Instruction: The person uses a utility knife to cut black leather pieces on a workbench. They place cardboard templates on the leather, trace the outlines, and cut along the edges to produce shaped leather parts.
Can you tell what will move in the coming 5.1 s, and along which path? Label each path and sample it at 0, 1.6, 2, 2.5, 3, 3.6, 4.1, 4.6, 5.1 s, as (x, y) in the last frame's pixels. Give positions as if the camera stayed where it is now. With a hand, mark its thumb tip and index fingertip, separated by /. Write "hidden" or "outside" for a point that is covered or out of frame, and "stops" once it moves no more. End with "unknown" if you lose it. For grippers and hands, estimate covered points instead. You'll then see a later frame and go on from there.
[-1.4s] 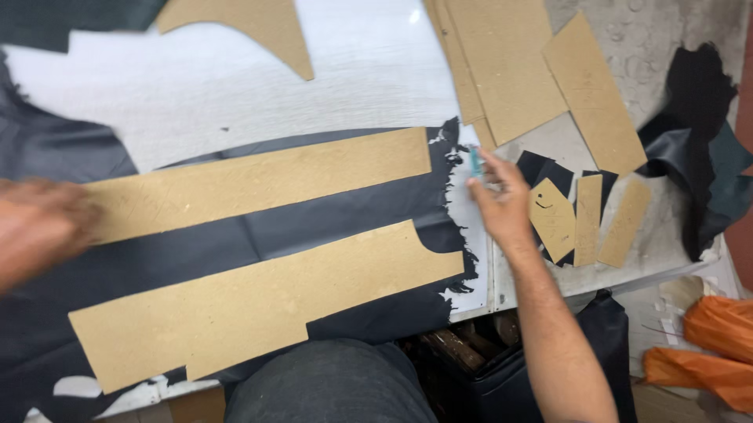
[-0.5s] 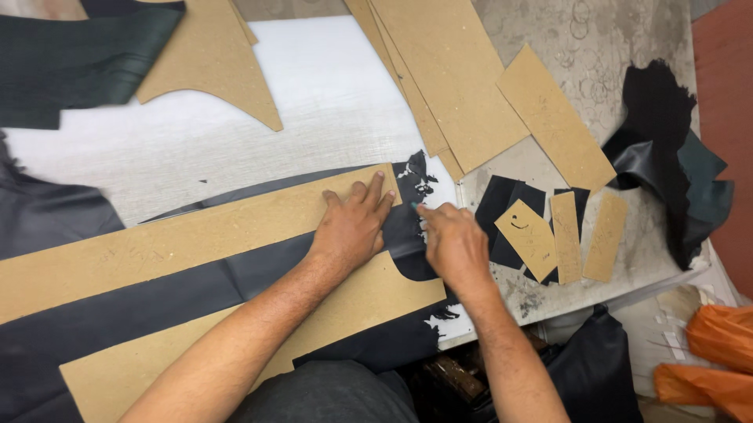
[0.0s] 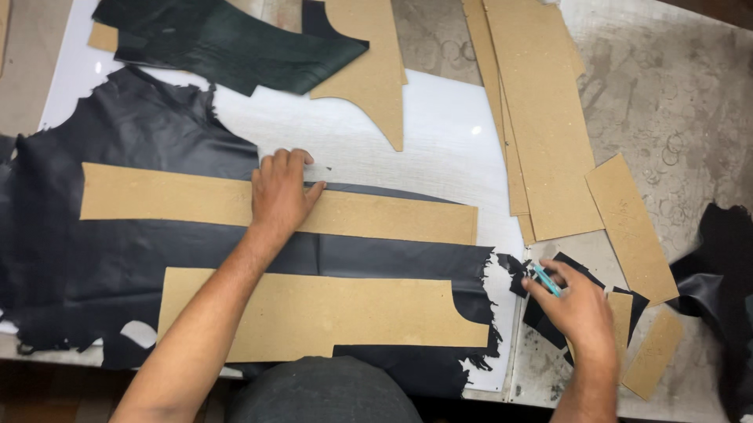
teal utility knife: (546, 280) (320, 323) (336, 352) (352, 367) (356, 373) (432, 357) (501, 261) (488, 263) (487, 227)
long narrow cardboard template: (279, 206) (279, 206) (288, 193) (251, 127) (187, 116) (210, 130) stops
wide notched cardboard template: (312, 313) (312, 313) (312, 313) (312, 313) (312, 313) (312, 313) (312, 313) (298, 290) (280, 266)
large black leather hide: (206, 247) (206, 247) (206, 247) (206, 247) (206, 247) (206, 247) (207, 226) (199, 226) (172, 208)
long black leather strip: hidden hidden hidden (296, 161) (277, 148) stops
thin tapered black leather offcut: (353, 188) outside outside stops
small ragged black leather scrap: (515, 273) hidden (454, 404) stops
left hand: (325, 191)/(317, 175) outside (129, 200)/(120, 148) (89, 127)/(67, 95) (71, 160)/(72, 146) (71, 230)/(57, 206) (13, 215)/outside outside outside
right hand: (526, 289)/(547, 267) (281, 305)/(275, 309) (298, 335)/(294, 334) (326, 352)/(321, 351) (333, 355)/(327, 356) (407, 345)/(409, 326) (463, 264)/(488, 257) (457, 258)/(471, 260) (457, 222)/(470, 224)

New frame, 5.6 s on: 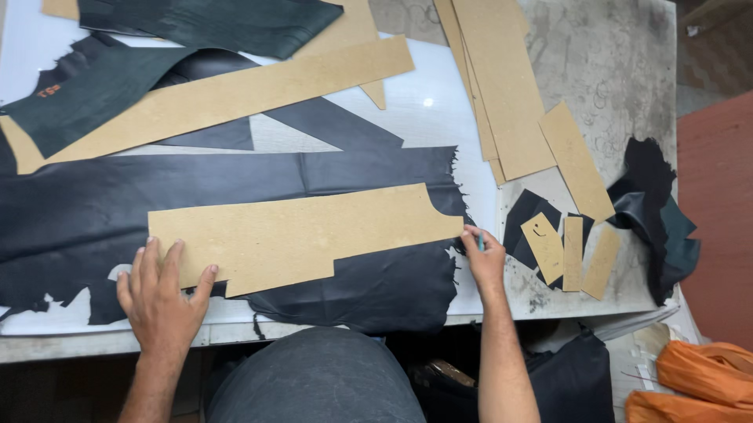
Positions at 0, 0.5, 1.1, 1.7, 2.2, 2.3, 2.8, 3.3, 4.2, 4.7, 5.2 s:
teal utility knife: (480, 241) (573, 182) (598, 233) (531, 224) (507, 192) (510, 184) stops
wide notched cardboard template: (300, 236) (380, 163) (459, 162) (372, 194) (342, 216) (342, 216) (342, 216) (342, 216) (337, 204) (344, 198) (333, 192)
large black leather hide: (218, 194) (218, 194) (218, 194) (206, 206) (198, 202) (199, 202) (196, 208) (192, 216) (178, 179) (225, 163) (225, 163)
left hand: (211, 274)/(174, 247) (208, 219)/(167, 185) (184, 248)/(180, 217) (220, 284)/(206, 280) (245, 282)/(241, 296) (244, 282)/(241, 296) (238, 284)/(222, 273) (220, 280)/(233, 300) (145, 289)/(141, 311) (193, 268)/(189, 255) (184, 258)/(179, 251)
right hand: (466, 231)/(467, 226) (549, 172)/(546, 167) (577, 222)/(581, 209) (505, 234)/(503, 221) (464, 177)/(473, 163) (391, 194)/(386, 179) (212, 258)/(188, 240) (211, 266)/(182, 246) (203, 264)/(175, 244) (216, 249)/(191, 232) (466, 211)/(473, 203)

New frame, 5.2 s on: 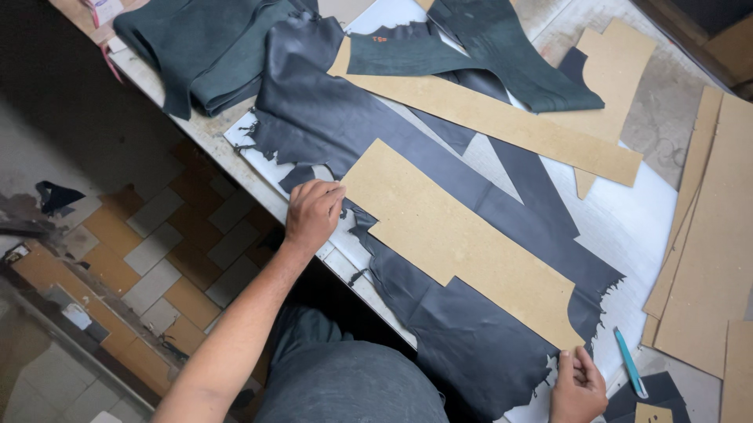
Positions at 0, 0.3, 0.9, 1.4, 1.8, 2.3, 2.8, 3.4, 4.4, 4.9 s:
wide notched cardboard template: (459, 241) (461, 242) (474, 241) (474, 259) (457, 251) (457, 256) (459, 255) (518, 272) (464, 247) (463, 254)
left hand: (341, 197)/(342, 190) (341, 199)/(343, 191) (356, 201)/(347, 191) (335, 218)/(329, 210) (327, 215)/(325, 212) (334, 218)/(333, 214) (348, 219)/(347, 210) (500, 364)/(513, 362) (360, 208)/(354, 206) (351, 185)/(375, 168)
right hand: (570, 349)/(582, 348) (573, 353)/(587, 350) (466, 381)/(475, 376) (585, 390)/(593, 387) (587, 362)/(600, 358) (578, 357)/(601, 356) (568, 354)/(597, 354) (577, 353)/(603, 354) (550, 317)/(566, 306) (353, 243)/(358, 238)

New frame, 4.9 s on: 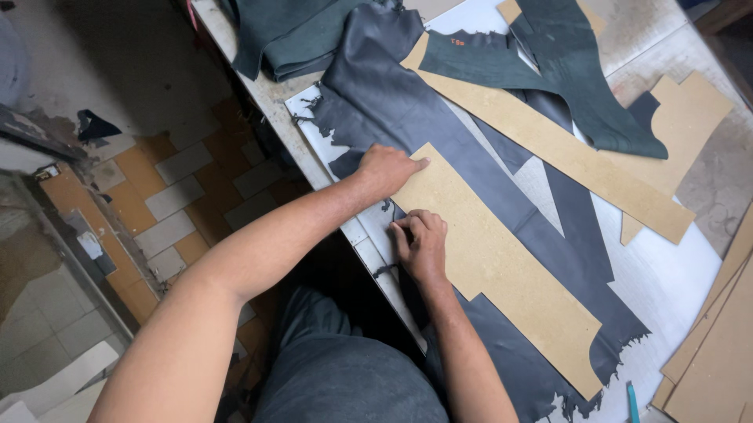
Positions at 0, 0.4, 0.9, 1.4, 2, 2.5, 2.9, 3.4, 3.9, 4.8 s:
teal utility knife: (632, 404) (632, 404) (632, 404) (632, 404) (632, 404) (632, 404) (632, 404) outside outside outside
wide notched cardboard template: (500, 264) (512, 261) (510, 259) (534, 289) (530, 294) (535, 293) (527, 284) (527, 284) (528, 273) (508, 272)
long black leather strip: (568, 197) (568, 197) (568, 197) (568, 197) (568, 197) (568, 197) (572, 211) (590, 211) stops
left hand: (400, 171)/(426, 159) (395, 187)/(432, 162) (399, 197)/(436, 158) (402, 213)/(430, 172) (383, 213)/(411, 171) (400, 220)/(430, 180) (398, 211)/(432, 190) (402, 208)/(437, 205) (412, 213)/(443, 203) (410, 214)/(439, 202)
right hand: (392, 227)/(398, 224) (408, 242)/(414, 226) (600, 399)/(612, 402) outside/(615, 422) outside (624, 397)/(635, 397) (639, 281)/(657, 272) outside (614, 404)/(622, 406) (607, 405)/(615, 408)

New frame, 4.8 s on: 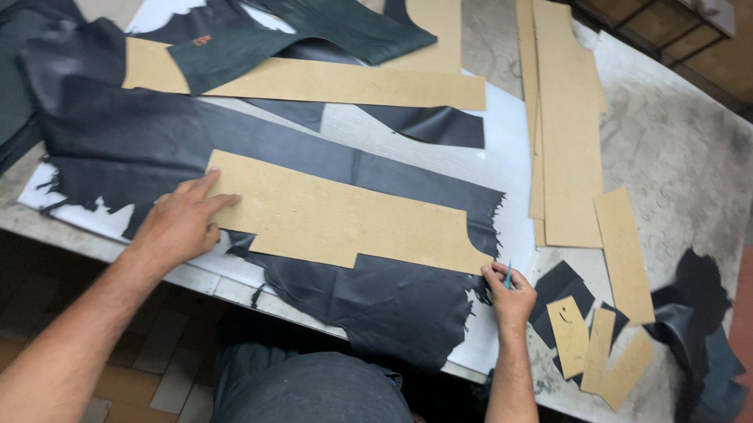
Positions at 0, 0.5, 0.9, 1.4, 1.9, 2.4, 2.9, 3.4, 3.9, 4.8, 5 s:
teal utility knife: (508, 276) (324, 195) (164, 186) (188, 131) (202, 122) (410, 187) (484, 209) (476, 250) (553, 269) (498, 300) (525, 303)
left hand: (213, 228)/(236, 197) (266, 235)/(210, 199) (250, 237)/(217, 215) (278, 250)/(221, 215) (267, 245)/(213, 187) (286, 244)/(219, 187) (285, 249)/(227, 189) (281, 258)/(225, 194) (286, 253)/(225, 193) (456, 278)/(476, 260) (450, 263)/(455, 263)
right hand: (488, 268)/(496, 265) (332, 201)/(328, 180) (174, 215)/(161, 212) (216, 162)/(183, 173) (217, 142)/(195, 144) (409, 198)/(389, 184) (475, 217)/(473, 200) (467, 247)/(466, 235) (538, 264)/(538, 253) (490, 296)/(492, 285) (511, 301)/(516, 287)

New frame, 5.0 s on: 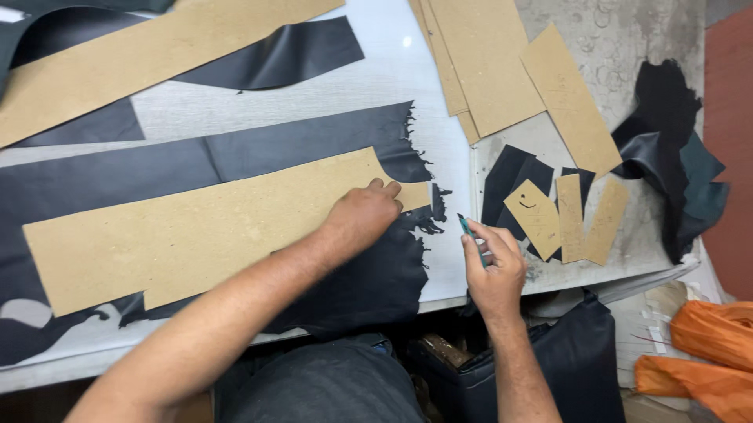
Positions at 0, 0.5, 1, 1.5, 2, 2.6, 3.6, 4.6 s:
teal utility knife: (474, 239) (334, 231) (333, 232) (421, 189) (396, 245) (282, 258) (195, 277) (143, 316)
tiny black leather offcut: (439, 203) (439, 203) (439, 203) (444, 173) (465, 205) stops
left hand: (385, 210)/(392, 204) (347, 184)/(391, 186) (338, 188)/(391, 193) (340, 185)/(392, 188) (299, 186)/(300, 182) (235, 252)/(231, 202) (176, 234)/(234, 205) (40, 266)/(59, 239)
right hand: (461, 236)/(463, 218) (311, 246)/(287, 234) (305, 245)/(287, 235) (417, 204)/(396, 196) (385, 246)/(380, 225) (277, 254)/(277, 238) (170, 293)/(137, 283) (144, 318)/(123, 299)

